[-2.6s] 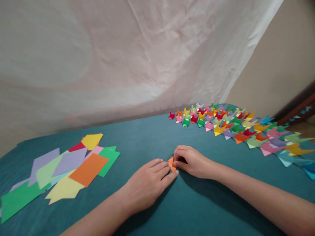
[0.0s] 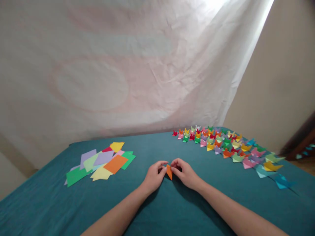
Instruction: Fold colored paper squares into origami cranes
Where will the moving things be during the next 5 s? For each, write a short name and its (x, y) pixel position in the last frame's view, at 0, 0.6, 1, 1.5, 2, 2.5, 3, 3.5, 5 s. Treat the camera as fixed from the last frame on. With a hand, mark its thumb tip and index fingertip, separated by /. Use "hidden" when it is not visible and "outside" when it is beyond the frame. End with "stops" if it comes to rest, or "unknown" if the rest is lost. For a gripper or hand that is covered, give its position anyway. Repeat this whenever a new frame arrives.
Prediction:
small folded orange paper: (169, 172) (169, 168) (169, 166) (169, 166) (167, 166) (168, 168) (168, 166) (168, 167) (167, 162)
left hand: (167, 168)/(169, 163) (167, 164)/(169, 161) (166, 163)/(169, 163) (167, 164)/(167, 162) (164, 161)/(165, 161) (166, 163)/(167, 163) (166, 162)/(167, 163) (166, 162)/(166, 163) (164, 161)/(164, 153)
right hand: (172, 168)/(171, 168) (169, 173)/(169, 166) (166, 167)/(166, 164) (167, 170)/(167, 168) (169, 166)/(166, 163) (168, 168)/(168, 165) (169, 169)/(167, 165) (170, 168)/(169, 167) (169, 161)/(170, 163)

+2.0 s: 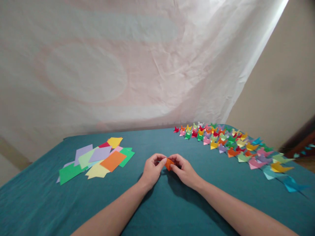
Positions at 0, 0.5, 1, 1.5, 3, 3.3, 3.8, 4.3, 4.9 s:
left hand: (166, 160)/(166, 159) (169, 162)/(169, 161) (168, 161)/(169, 162) (169, 161)/(168, 162) (165, 159)/(166, 151) (166, 160)/(170, 153) stops
right hand: (171, 165)/(168, 162) (170, 167)/(170, 164) (171, 169)/(169, 164) (172, 167)/(171, 166) (172, 160)/(172, 162) (173, 157)/(174, 162) (174, 157)/(170, 154) (172, 162)/(168, 154) (173, 161)/(169, 154)

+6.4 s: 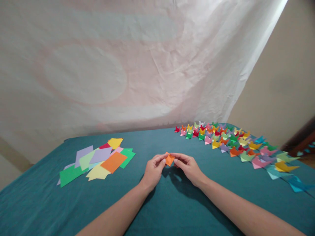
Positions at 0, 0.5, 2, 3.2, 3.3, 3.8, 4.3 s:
small folded orange paper: (169, 159) (170, 159) (170, 160) (172, 162) (172, 162) (175, 161) (176, 163)
left hand: (167, 160)/(170, 155) (167, 160)/(170, 155) (174, 167)/(172, 155) (175, 169)/(175, 157) (174, 168)/(173, 155) (174, 168)/(176, 153) (175, 169)/(177, 155)

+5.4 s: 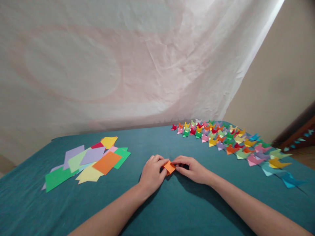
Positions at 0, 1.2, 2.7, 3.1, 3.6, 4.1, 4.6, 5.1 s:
left hand: (166, 168)/(171, 162) (169, 173)/(170, 169) (170, 172)/(171, 168) (169, 171)/(171, 168) (169, 171)/(171, 168) (166, 168)/(170, 167) (165, 168)/(170, 164) (168, 168)/(171, 167)
right hand: (177, 168)/(170, 166) (176, 169)/(171, 168) (172, 169)/(169, 167) (172, 169)/(169, 166) (173, 167)/(171, 170) stops

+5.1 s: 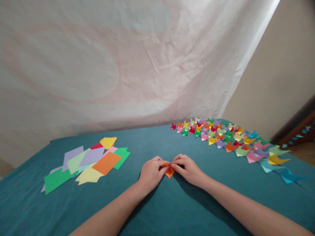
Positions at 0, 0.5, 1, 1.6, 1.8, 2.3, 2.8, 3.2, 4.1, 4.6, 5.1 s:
left hand: (168, 167)/(171, 166) (168, 167)/(172, 165) (167, 166)/(172, 165) (171, 168)/(173, 163) (172, 167)/(173, 164) (170, 167)/(174, 165) (170, 167)/(174, 165) (170, 168)/(174, 165) (170, 171)/(175, 168) (169, 171)/(174, 168) (170, 174)/(175, 169)
right hand: (172, 166)/(170, 169) (172, 163)/(171, 168) (171, 166)/(170, 167) (172, 167)/(170, 166) (171, 167)/(171, 166) (172, 167)/(171, 166) (175, 167)/(171, 167) (174, 167)/(172, 167) (176, 167)/(175, 167) (180, 171)/(174, 171) (180, 172)/(173, 172)

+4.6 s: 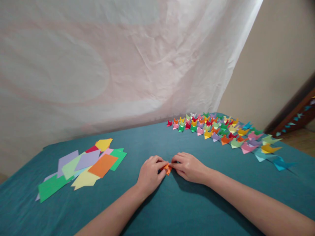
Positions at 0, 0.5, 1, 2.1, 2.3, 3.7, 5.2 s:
left hand: (165, 169)/(170, 166) (166, 172)/(171, 167) (165, 175)/(171, 169) (163, 177)/(169, 171) (161, 173)/(169, 172) (161, 173)/(168, 172) (158, 168)/(164, 166)
right hand: (175, 168)/(170, 169) (176, 169)/(169, 170) (177, 174)/(168, 175) (179, 177)/(170, 179) (178, 172)/(169, 173) (175, 173)/(168, 181) (172, 173)/(166, 173)

